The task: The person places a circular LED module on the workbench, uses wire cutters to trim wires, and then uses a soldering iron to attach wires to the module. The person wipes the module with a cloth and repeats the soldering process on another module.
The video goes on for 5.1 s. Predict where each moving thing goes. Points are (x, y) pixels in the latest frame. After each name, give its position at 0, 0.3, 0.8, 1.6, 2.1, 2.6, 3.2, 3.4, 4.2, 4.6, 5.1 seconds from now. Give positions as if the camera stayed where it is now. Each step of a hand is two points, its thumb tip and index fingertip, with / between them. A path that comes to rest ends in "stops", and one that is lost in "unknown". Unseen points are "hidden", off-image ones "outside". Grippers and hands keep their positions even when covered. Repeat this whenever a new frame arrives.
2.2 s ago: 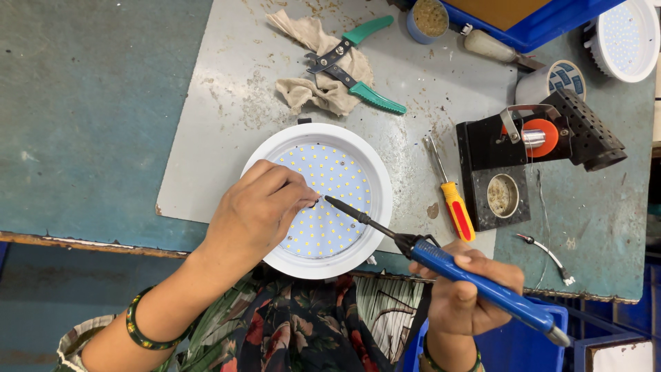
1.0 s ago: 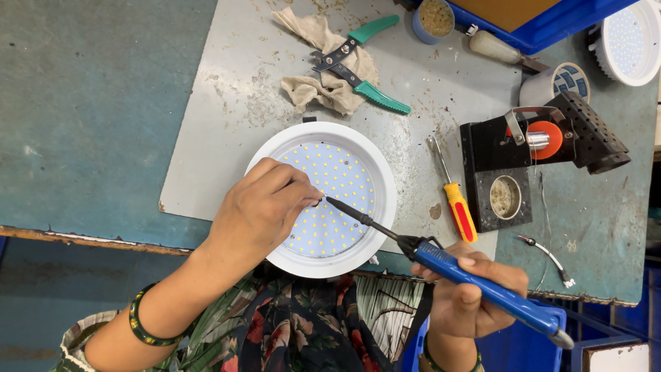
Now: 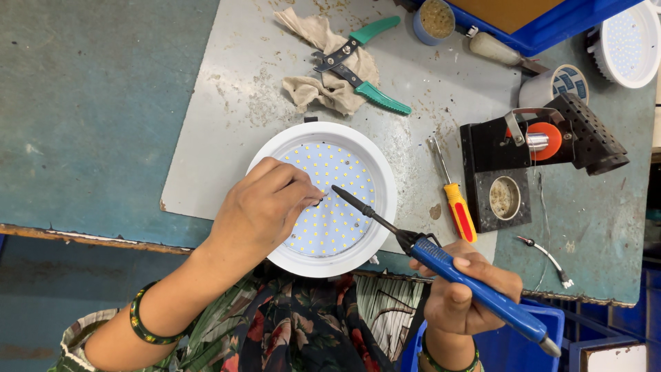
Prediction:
blue soldering iron: (442, 262) (444, 259) (440, 260) (474, 264) (631, 275) (632, 217) (630, 187) stops
round white LED module: (321, 199) (321, 199) (321, 199) (321, 199) (321, 199) (321, 199) (321, 199) (321, 199) (308, 197) (268, 171) outside
left hand: (311, 202)/(312, 195) (311, 201)/(313, 194) (311, 201)/(312, 194) (313, 200)/(314, 193) (304, 194)/(313, 184) (311, 202)/(304, 194) (312, 280)/(316, 245) (304, 289)/(312, 257) (300, 279)/(303, 252) (237, 237)/(244, 225) outside
right hand: (456, 294)/(470, 263) (461, 283)/(470, 256) (456, 283)/(464, 256) (512, 295)/(518, 272) (659, 315)/(628, 282) outside/(650, 234) (475, 262)/(468, 234) outside outside (428, 252)/(426, 227) (418, 224)/(415, 207)

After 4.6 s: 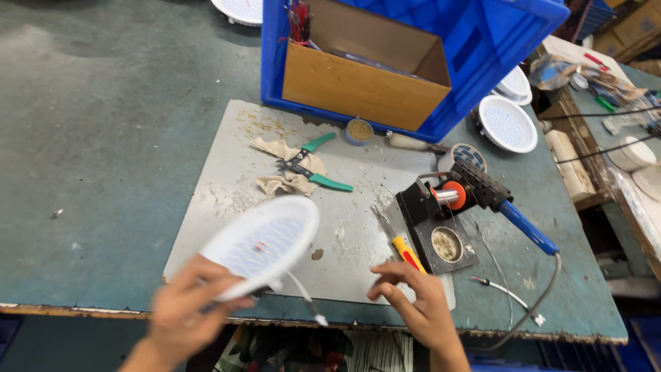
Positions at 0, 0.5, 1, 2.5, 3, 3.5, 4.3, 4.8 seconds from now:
round white LED module: (258, 248) outside hidden hidden hidden hidden hidden hidden
round white LED module: (240, 6) (240, 6) (240, 6) (240, 6) (245, 2) (180, 43) (179, 177) (181, 179)
left hand: (239, 302)/(243, 285) (19, 223)/(17, 210) (95, 164)/(81, 144) (225, 91)/(223, 77) (255, 45)/(252, 38) (186, 94)/(183, 86) (225, 225)/(228, 202) (166, 197)/(162, 182)

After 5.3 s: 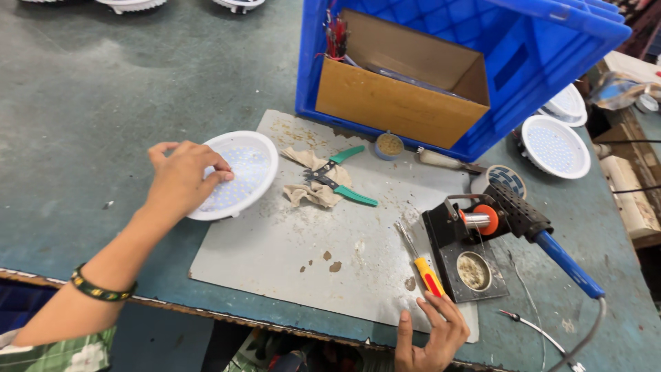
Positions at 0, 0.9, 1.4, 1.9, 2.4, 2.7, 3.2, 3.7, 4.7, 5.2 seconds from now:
round white LED module: (229, 176) (339, 264) stops
beige cloth rag: (315, 182) (316, 179) (326, 235) (324, 239) (299, 212) (237, 168) stops
left hand: (230, 178)/(228, 177) (308, 204)/(306, 199) (336, 290)/(337, 260) (344, 267)/(339, 261) (304, 196)/(299, 200) (295, 217)/(289, 182) (342, 269)/(340, 263) (340, 272)/(342, 266) (341, 261)/(344, 263) (350, 255)/(341, 251)
right hand: (405, 313)/(420, 303) (403, 317)/(419, 304) (399, 316)/(416, 301) (365, 325)/(384, 304) (346, 328)/(368, 300) (348, 324)/(368, 303) (349, 326)/(364, 307) (350, 326)/(365, 308) unknown

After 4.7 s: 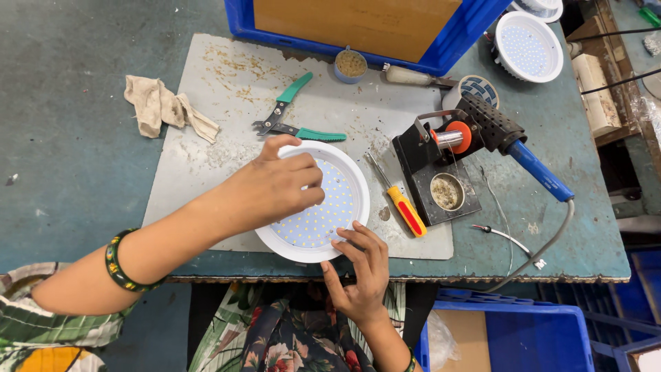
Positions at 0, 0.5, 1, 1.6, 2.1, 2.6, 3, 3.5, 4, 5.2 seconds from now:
round white LED module: (309, 202) (310, 202) (309, 203) (303, 202) (298, 209) (298, 207) (295, 212) stops
left hand: (305, 199)/(309, 201) (315, 191)/(305, 188) (304, 202)/(306, 184) (298, 200)/(296, 190) (289, 214)/(289, 209) (301, 201)/(295, 196) (299, 211)/(296, 204) (298, 209)/(297, 198) (298, 213)/(296, 200) (293, 210)/(291, 206)

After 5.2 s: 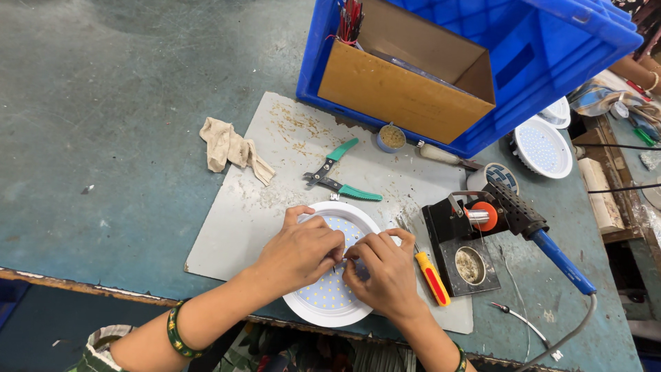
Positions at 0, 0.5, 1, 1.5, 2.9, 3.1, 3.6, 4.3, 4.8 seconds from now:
blue soldering iron: (543, 241) (543, 241) (543, 241) (543, 241) (543, 241) (543, 241) (543, 241) (543, 241) (557, 247)
round white LED module: (330, 263) (330, 263) (330, 263) (330, 263) (330, 265) (329, 264) (342, 259) (345, 254) (345, 254)
left hand: (334, 259)/(334, 255) (335, 267)/(335, 256) (333, 264)/(333, 258) (331, 264)/(331, 258) (335, 268)/(332, 262) (336, 265)/(336, 259) (346, 258)/(347, 254) stops
right hand: (351, 262)/(353, 259) (351, 260)/(352, 259) (353, 257)/(354, 258) (362, 260)/(364, 251) (379, 242)/(391, 223) (377, 249)/(384, 227) (397, 260)/(404, 242) (522, 269)/(545, 264) (559, 248)/(568, 249)

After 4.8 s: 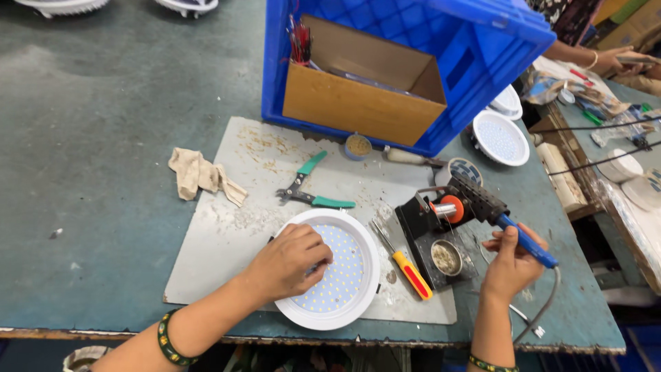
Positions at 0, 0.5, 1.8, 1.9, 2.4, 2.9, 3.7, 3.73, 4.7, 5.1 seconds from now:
blue soldering iron: (509, 226) (569, 326) (471, 293) (470, 290) (452, 290) (415, 296) (404, 298) (403, 298) (395, 297) (393, 297)
left hand: (321, 270)/(324, 262) (320, 266)/(322, 257) (320, 257)/(323, 248) (319, 256)/(322, 247) (313, 253)/(320, 247) (310, 253)/(320, 247) (316, 257)/(318, 248) (316, 257)/(318, 247) (310, 259)/(315, 248) (310, 260)/(314, 248)
right hand: (512, 227)/(520, 227) (595, 358)/(583, 344) (491, 314)/(493, 302) (488, 309)/(491, 299) (467, 309)/(480, 299) (428, 312)/(442, 296) (411, 312)/(425, 297) (410, 312)/(424, 297) (401, 312)/(416, 295) (399, 311)/(413, 296)

